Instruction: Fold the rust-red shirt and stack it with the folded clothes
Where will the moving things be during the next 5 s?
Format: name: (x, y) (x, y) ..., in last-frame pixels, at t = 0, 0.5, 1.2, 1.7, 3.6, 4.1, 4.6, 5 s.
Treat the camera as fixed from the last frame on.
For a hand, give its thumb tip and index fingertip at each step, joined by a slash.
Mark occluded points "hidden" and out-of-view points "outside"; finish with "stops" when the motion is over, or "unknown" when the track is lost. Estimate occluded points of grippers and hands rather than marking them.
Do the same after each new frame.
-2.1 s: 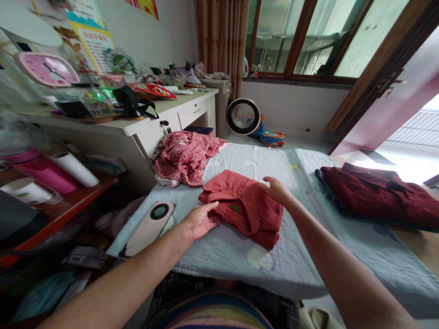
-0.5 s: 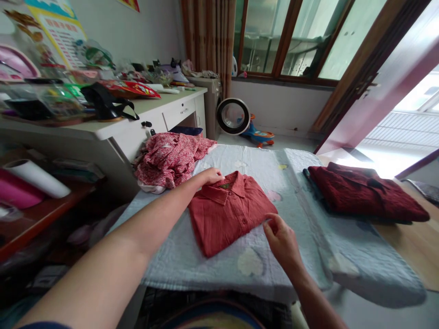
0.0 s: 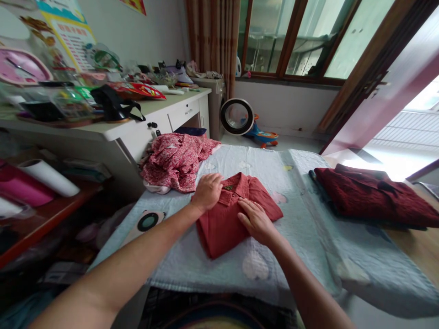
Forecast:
rust-red collared shirt: (237, 212) (237, 212) (237, 212) (235, 211) (387, 186) (364, 190) stops
left hand: (221, 186)/(224, 179) (241, 219)/(239, 198) (228, 220)/(226, 200) unknown
right hand: (238, 214)/(236, 200) (239, 193)/(242, 182) (247, 190)/(246, 183) (257, 195)/(260, 198) unknown

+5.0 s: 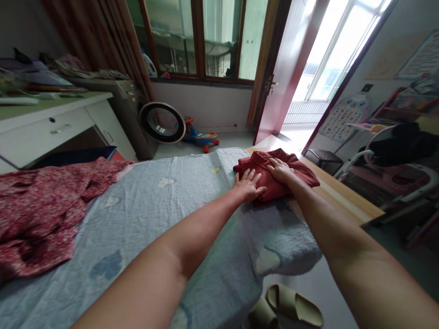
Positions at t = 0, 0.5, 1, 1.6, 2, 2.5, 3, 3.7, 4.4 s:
red garment with small white floral print: (49, 207) (49, 207) (49, 207) (49, 207) (42, 215) (59, 217) (68, 211) (65, 206) (108, 208)
left hand: (267, 189)/(261, 175) (167, 225)/(168, 208) (140, 233)/(141, 219) (84, 228)/(69, 216) (47, 237)/(11, 229) (108, 227)/(105, 207) (26, 241)/outside (57, 230)/(71, 220) (106, 232)/(79, 217)
right hand: (267, 164)/(269, 158) (252, 160)/(255, 151) (159, 214)/(159, 207) (160, 213)/(161, 206) stops

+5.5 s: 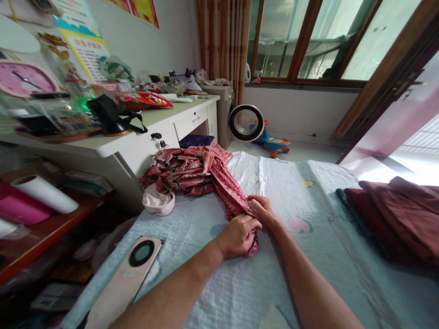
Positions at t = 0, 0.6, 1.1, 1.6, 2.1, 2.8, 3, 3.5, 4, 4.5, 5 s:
red garment with small white floral print: (232, 196) (234, 200) (237, 196) (241, 180) (242, 192) (250, 206) (253, 206) (250, 207) (256, 214) (245, 208) (236, 203)
left hand: (254, 235)/(263, 232) (231, 199)/(230, 194) (234, 175)/(228, 168) (242, 195)/(254, 185) (236, 191)/(240, 194) (226, 196)/(227, 195) (238, 208)/(239, 199) (225, 193)/(223, 187) (251, 233)/(251, 203) (229, 204)/(227, 199) (207, 194)/(203, 188)
right hand: (251, 201)/(247, 200) (240, 214)/(239, 203) (244, 206)/(244, 193) (269, 191)/(268, 183) (258, 202)/(255, 190) (274, 195)/(273, 189) (270, 198)/(271, 191) (271, 196)/(268, 193) (268, 198)/(264, 193) (268, 198)/(268, 188) (260, 217)/(254, 191)

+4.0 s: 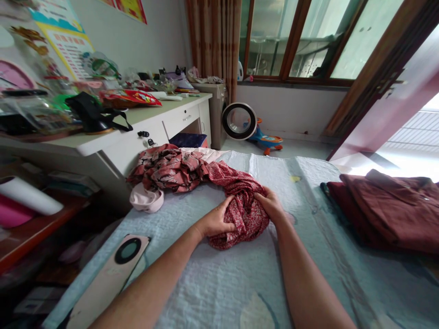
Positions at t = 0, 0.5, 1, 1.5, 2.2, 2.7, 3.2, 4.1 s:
red garment with small white floral print: (241, 208) (231, 203) (223, 199) (222, 195) (233, 203) (235, 206) (239, 208) (239, 213)
left hand: (237, 227)/(238, 199) (215, 200)/(214, 195) (194, 191)/(191, 185) (204, 197)/(203, 184) (211, 200)/(210, 186) (213, 201)/(214, 195) (221, 210)/(218, 182) (218, 202)/(217, 198)
right hand: (254, 194)/(252, 189) (255, 193)/(255, 184) (247, 212)/(242, 187) (244, 210)/(235, 202) (256, 211)/(258, 192) (257, 215)/(254, 206) (264, 213)/(263, 196) (265, 207)/(262, 205)

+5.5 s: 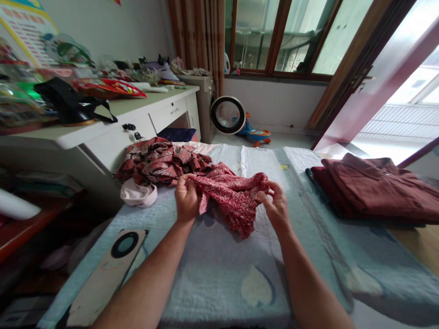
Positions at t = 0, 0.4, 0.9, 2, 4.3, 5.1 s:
red garment with small white floral print: (232, 196) (233, 195) (245, 198) (240, 201) (249, 196) (234, 206)
left hand: (194, 178)/(195, 177) (201, 182)/(201, 177) (212, 200)/(217, 184) (218, 188)/(221, 186) (219, 194)/(221, 188) (220, 218)/(220, 191)
right hand: (261, 193)/(263, 187) (253, 197)/(250, 197) (290, 188)/(286, 190) (253, 204)/(254, 207) unknown

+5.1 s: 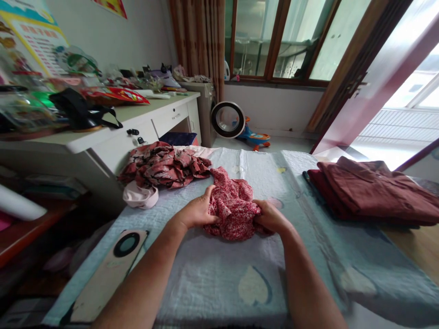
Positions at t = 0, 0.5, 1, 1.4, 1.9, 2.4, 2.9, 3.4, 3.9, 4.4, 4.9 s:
red garment with small white floral print: (232, 207) (223, 215) (248, 222) (237, 235) (212, 234) (202, 229) (209, 243) (220, 234) (249, 233) (236, 233) (230, 228)
left hand: (218, 219)/(219, 193) (179, 233)/(189, 235) (204, 250)/(214, 241) (216, 238)/(214, 238) (207, 211)/(210, 202) (156, 190)/(157, 185) (218, 213)/(216, 180) (220, 226)/(231, 213) (232, 236)/(243, 224) (223, 229)/(226, 226) (171, 205)/(168, 195)
right hand: (257, 218)/(250, 215) (250, 219)/(241, 208) (297, 207)/(289, 206) (282, 212)/(278, 199) (238, 250)/(217, 246) (235, 246)/(230, 222) (253, 209)/(248, 205) (246, 230)/(246, 214) (311, 203)/(314, 201) (254, 212)/(244, 199) unknown

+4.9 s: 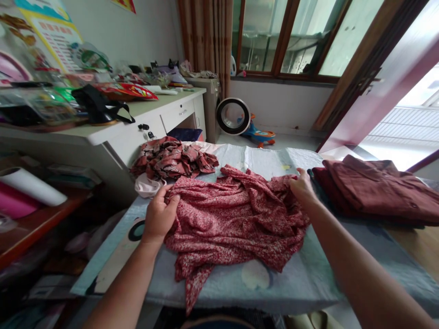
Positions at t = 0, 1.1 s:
left hand: (181, 196)/(177, 186) (203, 233)/(210, 223)

